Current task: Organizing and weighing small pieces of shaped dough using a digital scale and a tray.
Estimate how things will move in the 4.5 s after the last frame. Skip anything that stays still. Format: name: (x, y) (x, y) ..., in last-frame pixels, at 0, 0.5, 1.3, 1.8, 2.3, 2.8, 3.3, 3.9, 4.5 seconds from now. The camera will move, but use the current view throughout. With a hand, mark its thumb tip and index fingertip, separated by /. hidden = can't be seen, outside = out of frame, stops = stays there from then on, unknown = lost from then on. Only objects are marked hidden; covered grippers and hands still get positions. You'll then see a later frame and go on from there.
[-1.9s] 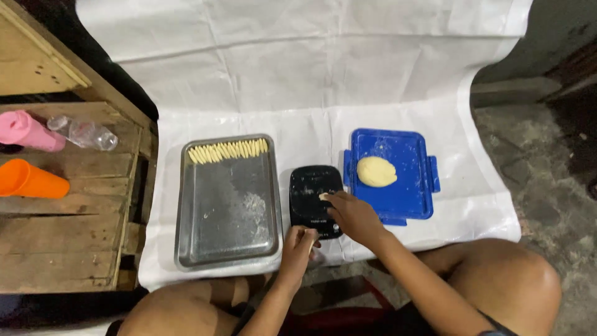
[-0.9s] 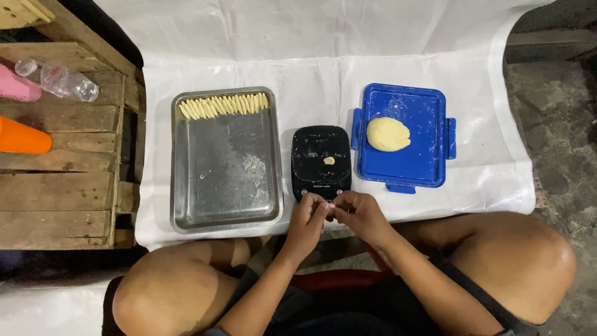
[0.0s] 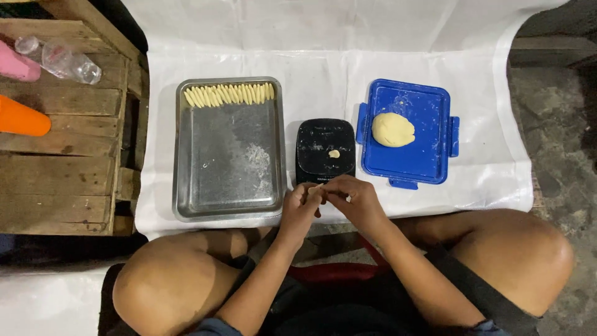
small dough piece: (334, 154) (334, 154) (327, 162) (270, 180) (267, 187) (265, 193) stops
small dough lump: (315, 189) (308, 190) (332, 210) (344, 232) (335, 219) (326, 207) (327, 206) (345, 205) (309, 195)
left hand: (319, 186)/(324, 188) (313, 191)/(320, 193) (339, 213)/(342, 213) (351, 229)/(353, 234) (349, 232)/(350, 226) (322, 201)/(332, 197) (325, 197)/(335, 192) (340, 216)/(346, 194) (305, 188)/(312, 191)
right hand: (326, 193)/(319, 188) (333, 184)/(330, 186) (330, 163)/(335, 164) (269, 181)/(268, 177) (249, 194)/(256, 191) (350, 204)/(339, 188) (402, 281)/(414, 282) (336, 212)/(335, 206) (374, 188)/(372, 183)

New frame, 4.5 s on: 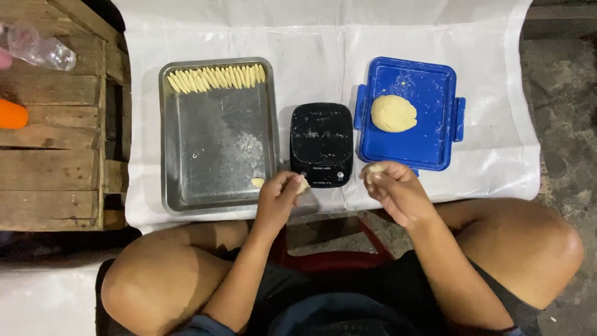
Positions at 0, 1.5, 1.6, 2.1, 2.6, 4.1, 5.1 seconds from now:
small dough piece: (376, 169) (324, 142) (326, 140) (303, 145) (260, 160) stops
small dough piece: hidden hidden hidden hidden hidden (349, 164) (324, 152)
small dough lump: (302, 185) (304, 189) (306, 190) hidden hidden (318, 195) hidden
left hand: (298, 177)/(306, 180) (301, 181)/(312, 179) (304, 182)/(312, 177) (348, 228)/(347, 220) (328, 211)/(329, 219) (320, 199)/(318, 193) (336, 229)/(331, 229)
right hand: (372, 177)/(370, 171) (328, 138)/(327, 137) (335, 141)/(332, 133) (302, 147)/(305, 141) (270, 170)/(261, 163) (347, 159)/(343, 160) (327, 151)/(330, 142)

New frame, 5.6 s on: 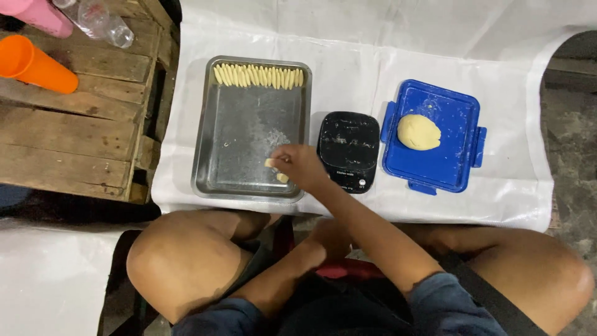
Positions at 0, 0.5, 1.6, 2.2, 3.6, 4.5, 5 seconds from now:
small dough piece: hidden hidden (386, 201) hidden (357, 154) (300, 166) (261, 184)
small dough lump: hidden (344, 199) hidden (331, 195) (346, 205) hidden hidden
left hand: (353, 245)/(346, 245) (341, 215)/(345, 197) (341, 195)/(345, 197) (333, 182)/(339, 182) (346, 202)/(358, 205) (370, 238)/(358, 241) (360, 217)/(363, 226)
right hand: (269, 161)/(271, 157) (352, 182)/(352, 177) (376, 206)/(376, 205) (356, 148)/(358, 161) (355, 201)/(350, 191) (297, 168)/(294, 168) (332, 183)/(327, 174)

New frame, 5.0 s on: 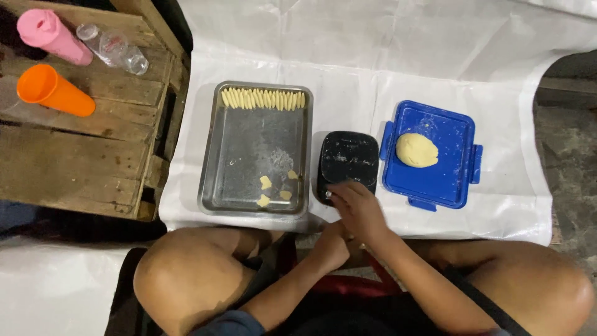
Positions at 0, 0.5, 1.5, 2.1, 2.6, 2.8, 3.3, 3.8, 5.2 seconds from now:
small dough piece: hidden hidden (368, 174) (349, 165) (352, 164) (352, 164) (339, 169) hidden (279, 168)
left hand: (359, 230)/(362, 239) (365, 223)/(359, 224) (326, 189)/(332, 190) (336, 203)/(342, 202) (341, 204)/(347, 206) (347, 206)/(353, 212) (357, 227)/(358, 239) (361, 236)/(358, 236) (357, 212)/(358, 213)
right hand: (331, 196)/(327, 188) (356, 236)/(354, 217) (369, 173)/(367, 172) (349, 163)/(356, 163) (366, 170)/(366, 169) (368, 180)/(365, 174) (340, 168)/(342, 167) (283, 180)/(280, 180) (356, 218)/(355, 212)

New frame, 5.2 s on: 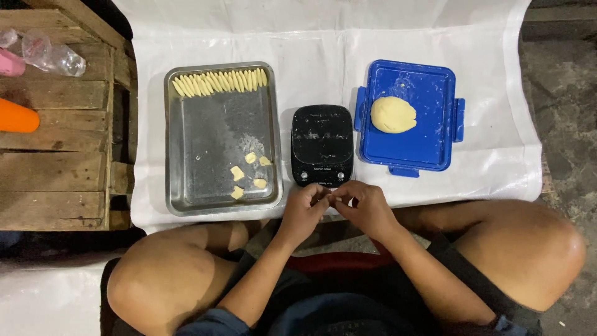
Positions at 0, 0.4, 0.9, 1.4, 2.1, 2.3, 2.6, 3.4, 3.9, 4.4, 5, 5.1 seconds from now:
small dough piece: hidden (342, 170) (329, 142) (327, 142) (326, 142) (326, 142) (326, 142) (326, 142) (326, 142) (324, 143) (321, 150) (320, 151)
left hand: (333, 195)/(335, 194) (296, 173)/(297, 173) (306, 180)/(308, 180) (320, 185)/(321, 184) (328, 189)/(328, 188) (323, 188)/(325, 190) (338, 203)/(334, 204) (324, 193)/(327, 194) (333, 204)/(337, 205) stops
right hand: (334, 200)/(332, 194) (339, 167)/(340, 166) (328, 138)/(333, 138) (327, 146)/(337, 136) (337, 134)/(338, 137) (340, 188)/(326, 176) (337, 207)/(330, 199) (344, 152)/(347, 151) (329, 130)/(329, 128) (328, 137)/(331, 140) (323, 150)/(324, 145) (324, 151)/(323, 148)

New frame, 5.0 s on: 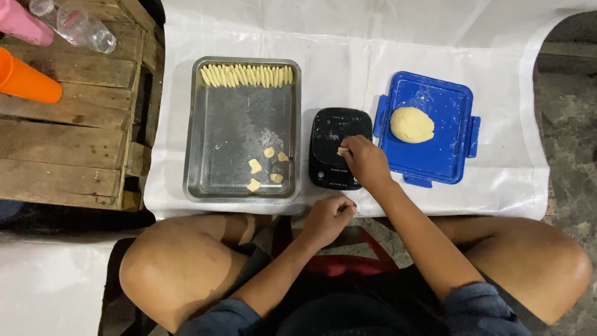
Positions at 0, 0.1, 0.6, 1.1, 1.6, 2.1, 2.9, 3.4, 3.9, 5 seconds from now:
small dough piece: (342, 151) (341, 152) (287, 159) (254, 154) stops
small dough lump: hidden hidden hidden hidden hidden (349, 198) (352, 151) (343, 145) hidden (352, 151)
left hand: (351, 208)/(355, 208) (353, 207)/(355, 208) (353, 210)/(354, 213) (348, 211)/(350, 217) (338, 195)/(341, 194) (350, 198)/(351, 195) (348, 201)/(348, 193) (355, 210)/(354, 200) (355, 211)/(356, 202) (357, 215)/(358, 211)
right hand: (343, 152)/(344, 148) (343, 153)/(342, 151) (287, 153)/(286, 152) (255, 152)/(257, 153) (318, 175)/(313, 165) (352, 201)/(348, 188) (350, 154)/(353, 135) (342, 143)/(341, 140) (344, 160)/(344, 143) (434, 146)/(434, 148)

